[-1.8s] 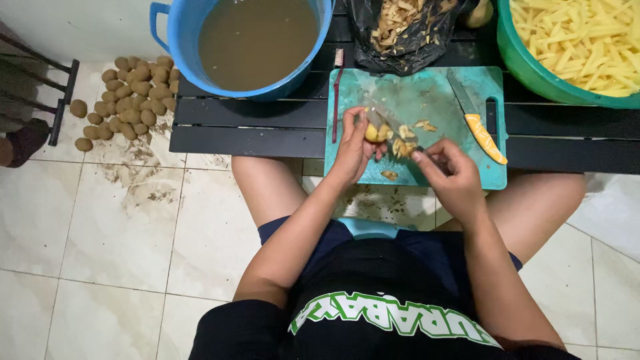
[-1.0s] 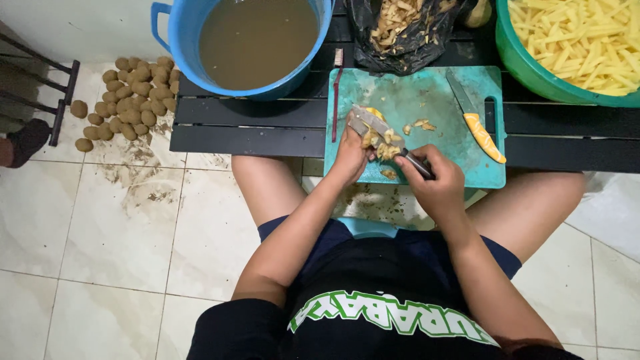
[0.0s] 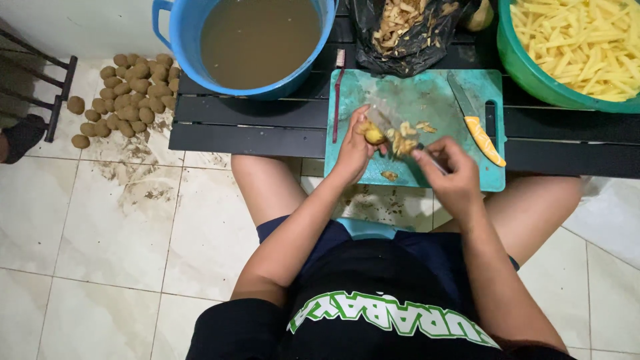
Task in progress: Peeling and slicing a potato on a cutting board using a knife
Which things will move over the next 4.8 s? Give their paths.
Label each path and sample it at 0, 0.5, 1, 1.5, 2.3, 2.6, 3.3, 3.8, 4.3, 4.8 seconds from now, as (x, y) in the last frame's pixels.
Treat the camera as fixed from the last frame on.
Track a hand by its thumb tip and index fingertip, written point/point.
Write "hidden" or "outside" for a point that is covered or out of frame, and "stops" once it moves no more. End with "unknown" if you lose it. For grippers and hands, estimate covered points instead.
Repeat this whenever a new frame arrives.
potato: (374, 133) (375, 137) (377, 120) (377, 119) (379, 132) (382, 132) (376, 130) (377, 120) (378, 127) (383, 130)
black-handled slotted peeling knife: (406, 138) (401, 139) (403, 151) (402, 150) (399, 127) (417, 116) (401, 128) (399, 149) (396, 140) (413, 123)
left hand: (358, 115)/(369, 104) (360, 123)/(362, 110) (359, 116)/(376, 104) (359, 115)/(374, 104) (364, 121)/(374, 110) (365, 119)/(381, 109) (360, 115)/(377, 112) (357, 110)/(375, 111) (368, 121)/(382, 123) (370, 119)/(383, 109)
right hand: (415, 155)/(425, 157) (408, 153)/(415, 159) (409, 167)/(421, 168) (406, 165)/(419, 171) (407, 145)/(413, 152) (426, 131)/(430, 139) (407, 143)/(415, 148) (405, 166)/(419, 166) (405, 154)/(414, 158) (425, 138)/(432, 140)

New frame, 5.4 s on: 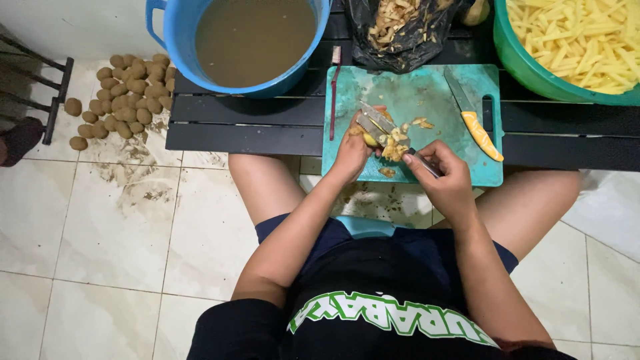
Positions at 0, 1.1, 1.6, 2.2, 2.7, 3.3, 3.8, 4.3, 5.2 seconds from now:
potato: (372, 132) (383, 132) (386, 136) (377, 135) (374, 127) (379, 131) (370, 118) (372, 122) (369, 126)
black-handled slotted peeling knife: (399, 142) (415, 123) (411, 128) (401, 134) (395, 146) (410, 113) (392, 152) (389, 141) (402, 147)
left hand: (360, 115)/(379, 106) (368, 118)/(384, 109) (373, 124)/(388, 115) (364, 121)/(379, 116) (356, 114)/(371, 106) (359, 115)/(378, 109) (347, 108)/(371, 106) (354, 114)/(364, 108) (352, 109)/(370, 108)
right hand: (405, 157)/(415, 162) (423, 137)/(430, 143) (420, 144)/(427, 152) (408, 152)/(416, 158) (399, 164)/(412, 170) (415, 127)/(422, 137) (395, 170)/(410, 173) (395, 156)/(408, 164) (407, 166)/(421, 168)

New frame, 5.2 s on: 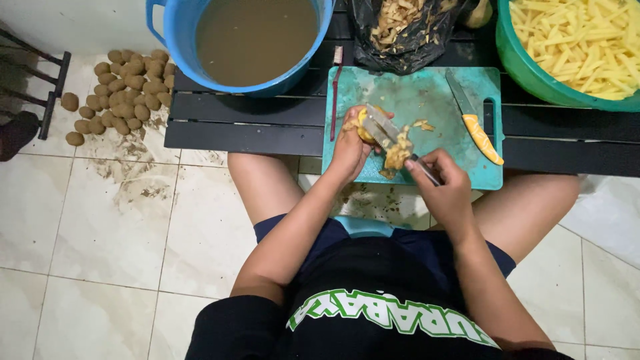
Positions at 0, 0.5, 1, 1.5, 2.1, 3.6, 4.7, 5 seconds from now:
potato: (369, 125) (372, 134) (382, 128) (374, 122) (386, 118) (356, 107) (380, 140) (393, 147)
black-handled slotted peeling knife: (402, 146) (396, 140) (417, 109) (420, 131) (438, 123) (418, 147) (426, 138) (428, 134)
left hand: (352, 108)/(370, 107) (364, 122)/(368, 106) (366, 114)/(381, 103) (359, 111)/(365, 107) (397, 129)/(392, 102) (361, 96)/(358, 90) (397, 146)/(391, 118) (408, 155)/(409, 121)
right hand: (407, 165)/(420, 167) (400, 155)/(412, 164) (427, 125)/(433, 131) (423, 151)/(436, 156) (438, 154)/(453, 141) (421, 171)/(428, 166) (433, 156)/(434, 152) (436, 154)/(435, 150)

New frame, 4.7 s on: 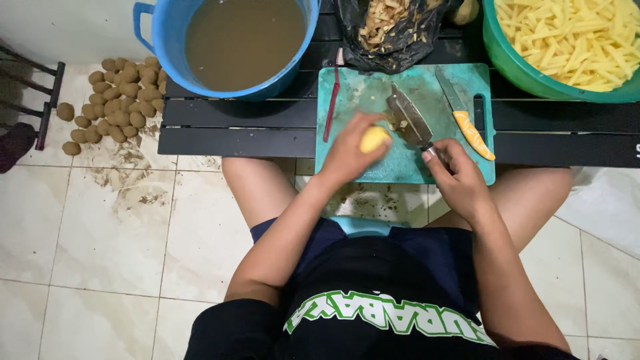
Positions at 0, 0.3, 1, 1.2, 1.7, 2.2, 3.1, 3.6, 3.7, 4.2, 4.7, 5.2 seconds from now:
potato: (374, 140) (387, 147) (372, 131) (368, 121) (367, 117) (365, 121) (353, 111) (382, 129) (380, 124) (372, 107) (370, 117) (376, 119)
black-handled slotted peeling knife: (420, 136) (422, 132) (433, 132) (422, 125) (384, 144) (387, 132) (388, 129) (404, 113) (414, 105) (393, 144) (393, 133) (411, 126)
left hand: (391, 145)/(384, 117) (403, 154)/(402, 120) (366, 113)/(374, 110) (358, 99)/(366, 104) (352, 97)/(361, 105) (352, 99)/(362, 95) (339, 90)/(351, 91) (372, 108)/(385, 107) (369, 106)/(378, 104) (352, 91)/(374, 97) (354, 94)/(366, 100) (361, 101)/(373, 99)
right hand: (428, 154)/(430, 150) (430, 152)/(430, 148) (432, 157)/(445, 142) (425, 150)/(426, 149) (389, 165)/(395, 152) (394, 149)/(398, 137) (397, 147)/(400, 137) (410, 129)/(413, 118) (423, 122)/(425, 114) (399, 161)/(407, 150) (398, 150)/(407, 140) (414, 147)/(424, 137)

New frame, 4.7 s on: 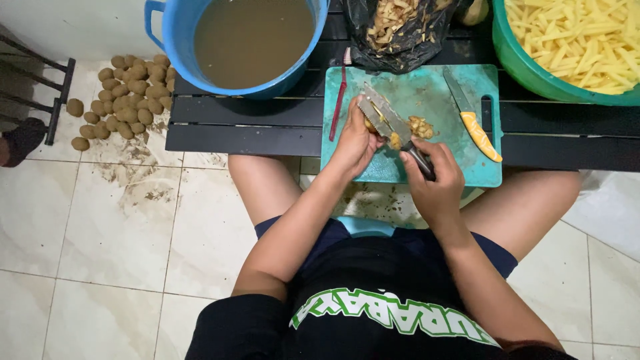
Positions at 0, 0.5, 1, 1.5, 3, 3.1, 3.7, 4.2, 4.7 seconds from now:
black-handled slotted peeling knife: (397, 134) (416, 127) (422, 110) (412, 128) (413, 135) (432, 119) (403, 142) (399, 130) (414, 128)
left hand: (359, 95)/(370, 101) (365, 102)/(378, 100) (370, 100)/(393, 103) (364, 101)/(387, 115) (361, 89)/(375, 99) (367, 91)/(378, 97) (358, 99)/(374, 103) (362, 104)/(378, 112) (364, 100)/(382, 102)
right hand: (402, 150)/(411, 141) (418, 148)/(428, 139) (428, 130)/(436, 121) (417, 145)/(426, 135) (417, 151)/(428, 142) (434, 142)/(446, 134) (407, 158)/(417, 149) (402, 146)/(415, 136) (417, 147)/(426, 137)

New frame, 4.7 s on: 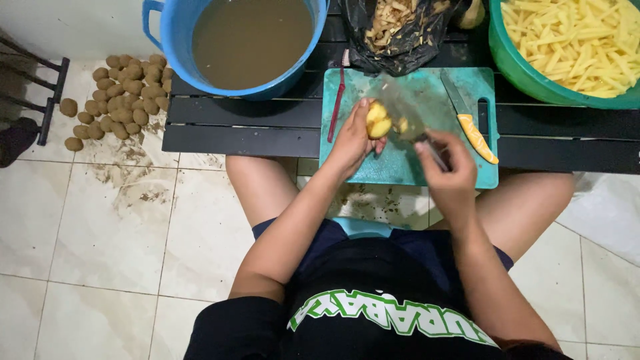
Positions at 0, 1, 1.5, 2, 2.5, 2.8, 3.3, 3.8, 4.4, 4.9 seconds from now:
potato: (378, 120) (371, 114) (390, 130) (374, 124) (377, 128) (381, 116) (379, 112) (396, 128) (378, 123) (378, 122)
black-handled slotted peeling knife: (413, 127) (409, 137) (417, 114) (407, 140) (403, 133) (420, 113) (406, 143) (424, 106) (408, 137) (415, 135)
left hand: (363, 100)/(380, 101) (356, 91)/(377, 99) (377, 105)/(395, 118) (364, 97)/(373, 104) (363, 105)/(377, 107) (365, 96)/(381, 101) (368, 94)/(373, 92) (385, 115)/(391, 106) (366, 105)/(376, 96) (370, 106)/(379, 95)
right hand: (415, 146)/(425, 137) (413, 151)/(426, 143) (421, 132)/(431, 126) (412, 156)/(423, 148) (407, 148)/(418, 141) (422, 132)/(431, 127) (411, 160)/(421, 151) (427, 128)/(437, 120) (412, 154)/(424, 148) (419, 156)/(430, 148)

